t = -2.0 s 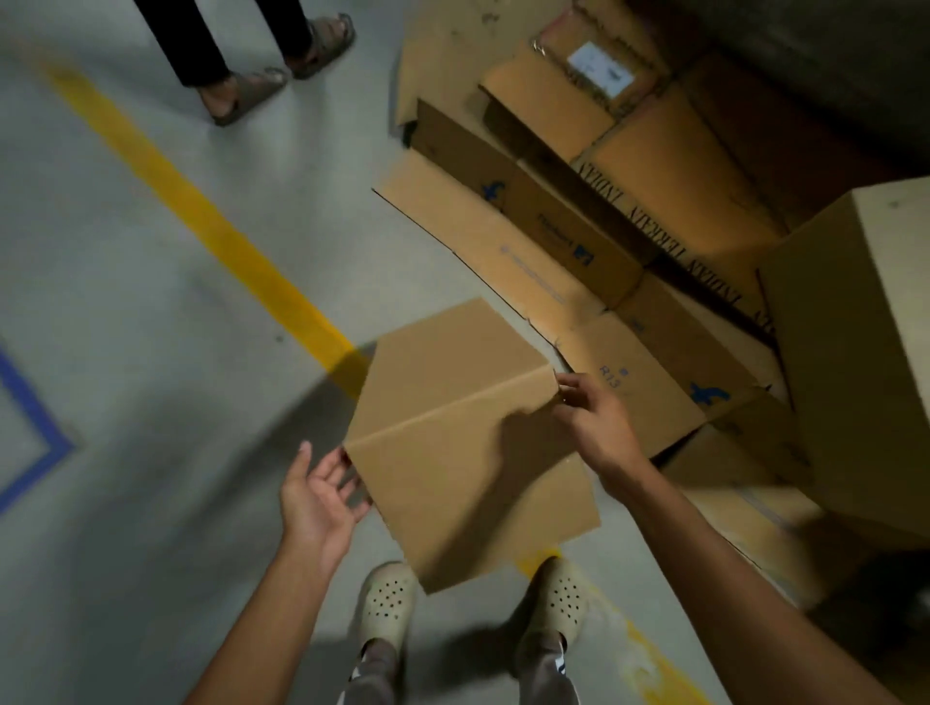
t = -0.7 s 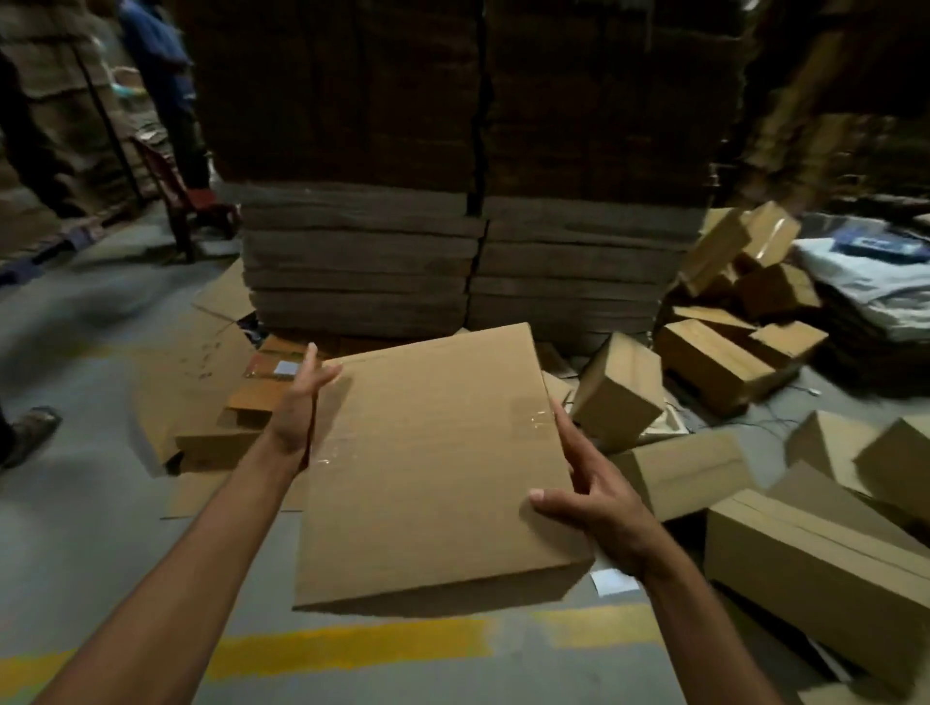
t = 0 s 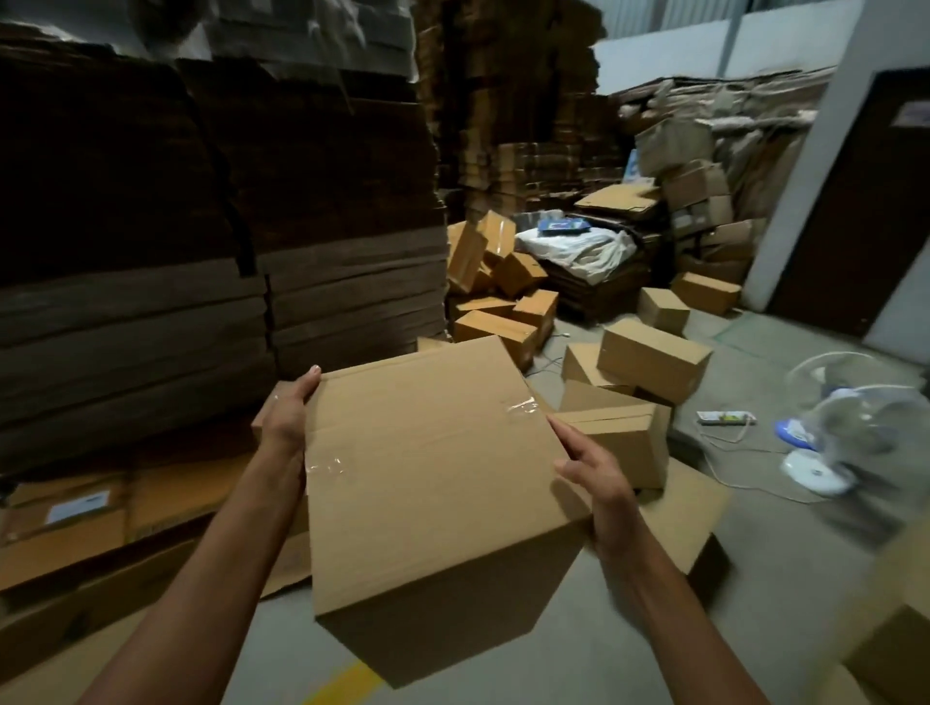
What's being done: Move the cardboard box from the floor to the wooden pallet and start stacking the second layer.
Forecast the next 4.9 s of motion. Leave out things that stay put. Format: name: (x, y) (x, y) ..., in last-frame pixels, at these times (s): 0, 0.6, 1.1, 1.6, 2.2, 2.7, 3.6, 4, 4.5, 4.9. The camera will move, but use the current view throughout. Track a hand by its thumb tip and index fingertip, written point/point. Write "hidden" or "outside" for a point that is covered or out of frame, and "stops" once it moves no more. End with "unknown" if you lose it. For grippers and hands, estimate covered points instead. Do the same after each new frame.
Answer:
brown cardboard box with taped ends: (436, 501) (517, 632) outside hidden hidden hidden hidden hidden hidden outside
left hand: (326, 365)/(337, 387) (417, 488)/(415, 509) outside unknown
right hand: (553, 460)/(535, 415) (669, 670)/(652, 698) outside unknown

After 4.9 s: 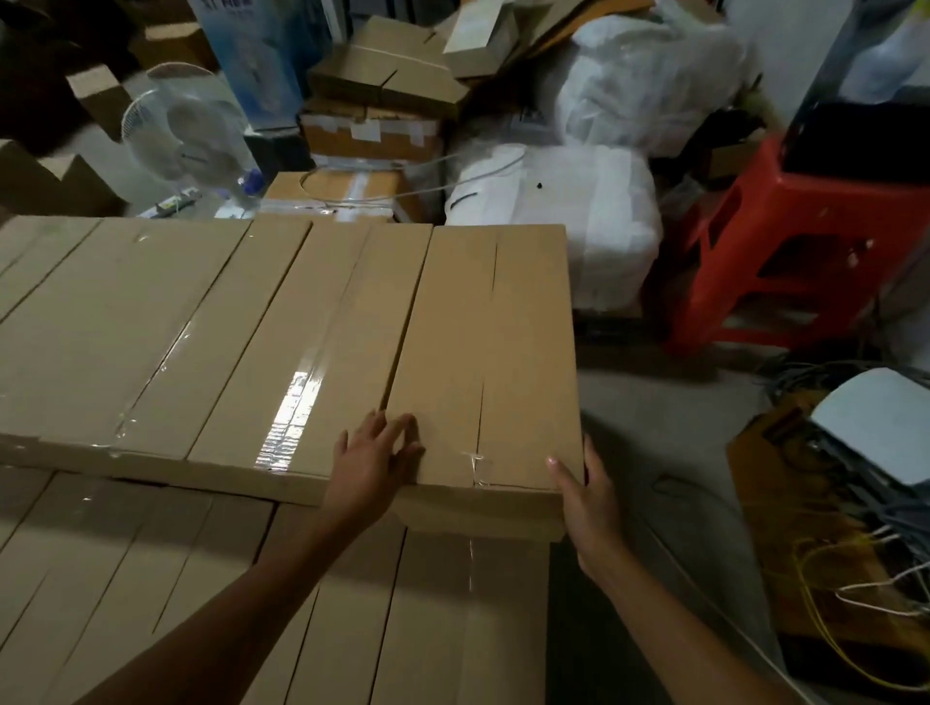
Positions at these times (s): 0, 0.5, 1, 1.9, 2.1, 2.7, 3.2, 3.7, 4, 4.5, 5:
left hand: (420, 439)/(411, 419) (408, 465)/(392, 422) (406, 467)/(395, 432) (379, 442)/(380, 398) (316, 439)/(329, 366) unknown
right hand: (552, 460)/(578, 430) (531, 470)/(569, 432) (530, 479)/(567, 433) (486, 461)/(538, 403) (457, 492)/(534, 406) unknown

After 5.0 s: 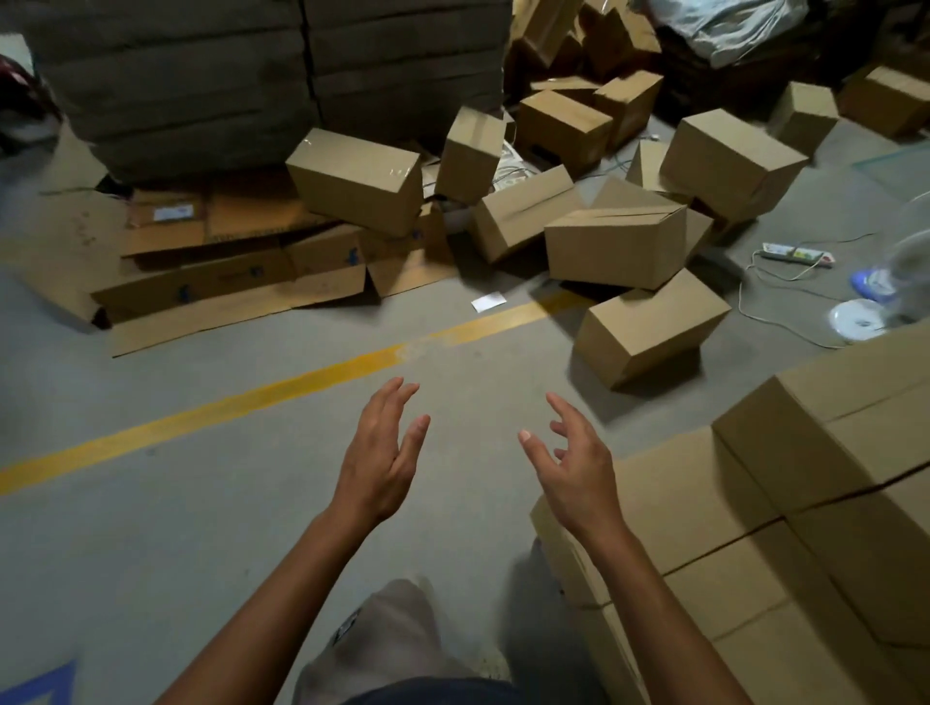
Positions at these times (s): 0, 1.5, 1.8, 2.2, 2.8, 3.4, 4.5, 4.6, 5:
brown cardboard box with center seam: (616, 244) (616, 244) (616, 244) (616, 244) (604, 247) (629, 235) (593, 202) (583, 212) (577, 256)
left hand: (421, 417)/(416, 386) (601, 121)/(602, 128) (608, 161)/(609, 180) (610, 210)/(612, 229) (612, 215)/(614, 227) (618, 144)/(626, 159) (625, 77)/(614, 92) (611, 87)/(598, 102) (575, 130)/(592, 143)
right hand: (526, 431)/(549, 393) (680, 133)/(693, 134) (682, 158)/(694, 161) (678, 192)/(693, 194) (663, 201)/(672, 207) (695, 154)/(681, 183) (668, 114)/(662, 158) (649, 128)/(637, 173) (589, 183)/(595, 257)

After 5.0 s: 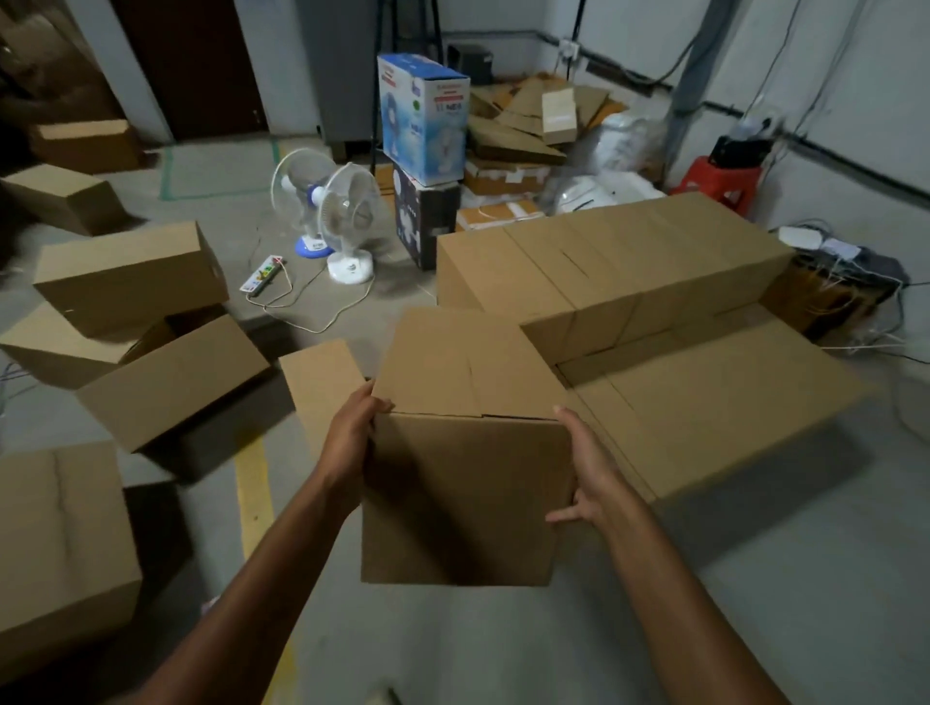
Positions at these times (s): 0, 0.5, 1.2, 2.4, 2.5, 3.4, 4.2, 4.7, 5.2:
brown cardboard box with center seam: (465, 448) (646, 531) (661, 477) (593, 435) (589, 429) (580, 417) (582, 409) stops
left hand: (390, 396)/(403, 382) (641, 528)/(641, 536) (660, 473)/(653, 487) (616, 474)/(607, 472) (610, 469)/(598, 469) (593, 453)/(581, 455) (632, 421)/(599, 423) (788, 529)/(718, 507) (584, 589)/(527, 565)
right hand: (550, 398)/(553, 423) (813, 523)/(788, 529) (789, 449)/(776, 458) (708, 483)/(696, 467) (703, 477)/(691, 463) (688, 462)/(679, 434) (713, 434)/(701, 410) (832, 485)/(804, 441) (619, 508)/(595, 476)

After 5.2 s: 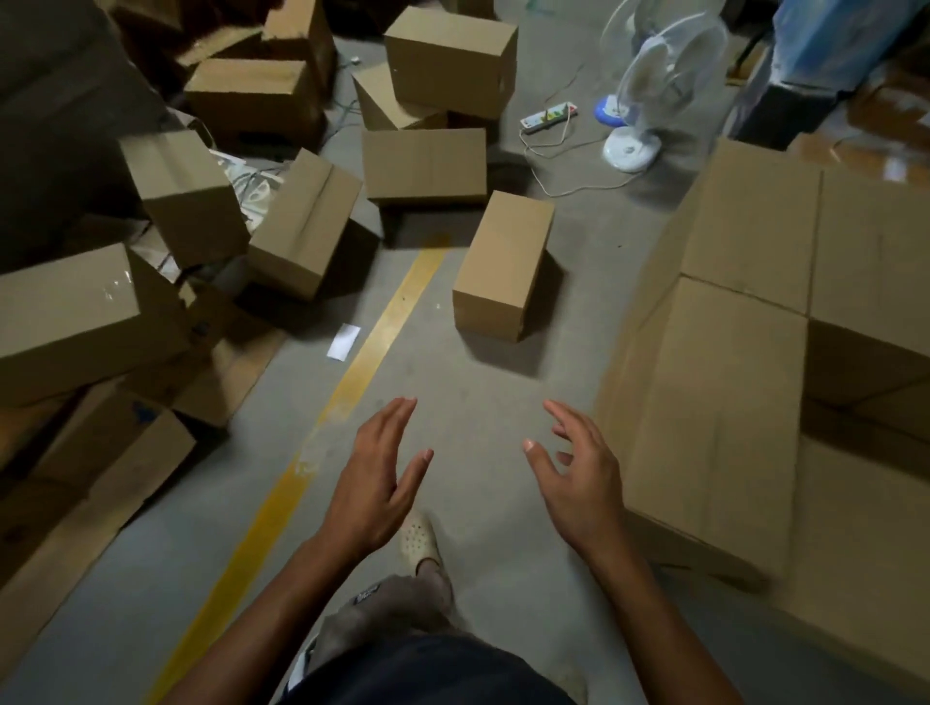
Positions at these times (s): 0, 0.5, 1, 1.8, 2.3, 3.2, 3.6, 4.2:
plain brown cardboard box: (503, 263) (503, 263) (503, 263) (503, 263) (507, 244) (489, 186) (487, 186) (547, 315)
left hand: (429, 449)/(415, 398) (411, 282)/(406, 259) (438, 198)/(433, 207) (457, 264)/(458, 280) (464, 204)/(471, 209) (431, 33)/(440, 51) (408, 16)/(422, 29) (518, 24)/(565, 87)
right hand: (528, 438)/(544, 402) (478, 280)/(492, 263) (526, 216)/(535, 220) (512, 293)/(516, 300) (531, 243)/(540, 252) (520, 116)/(555, 80) (553, 116)/(536, 118) (708, 365)/(712, 337)

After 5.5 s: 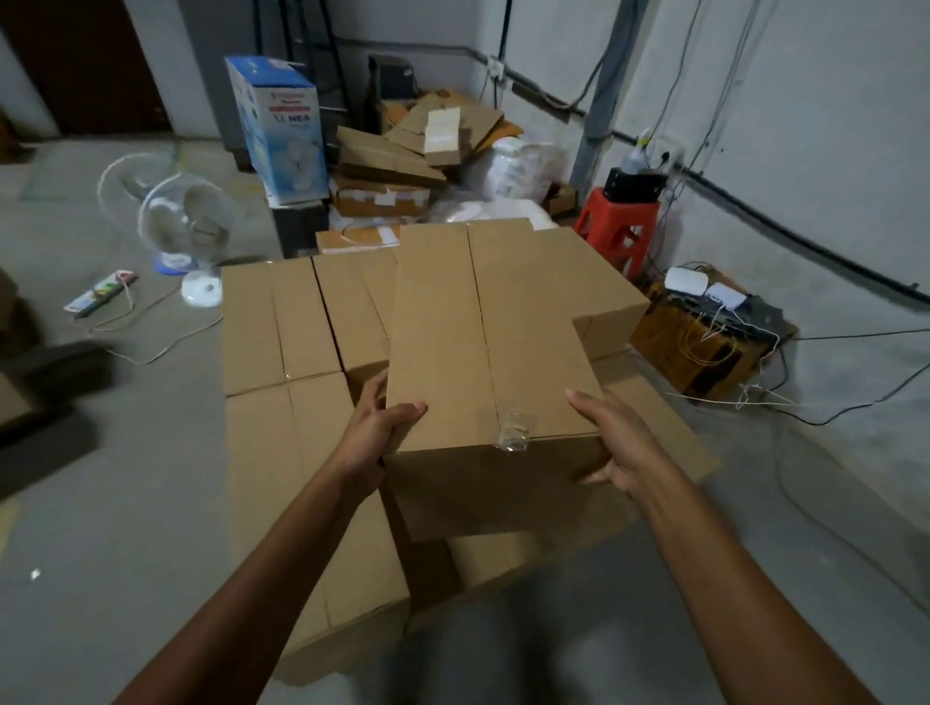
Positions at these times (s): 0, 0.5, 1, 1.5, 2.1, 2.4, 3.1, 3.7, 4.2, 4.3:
plain brown cardboard box: (494, 378) (483, 459) (447, 496) (421, 475) (417, 465) stops
left hand: (423, 407)/(399, 373) (464, 471)/(460, 458) (429, 587)/(443, 578) (403, 590)/(421, 571) (393, 580)/(412, 578) (396, 570)/(409, 587) outside/(499, 662) outside outside outside
right hand: (559, 386)/(569, 388) (588, 448)/(587, 440) (548, 525)/(546, 504) (523, 531)/(521, 505) (519, 521)/(517, 496) (517, 519)/(513, 504) (722, 688)/(661, 583) outside outside outside

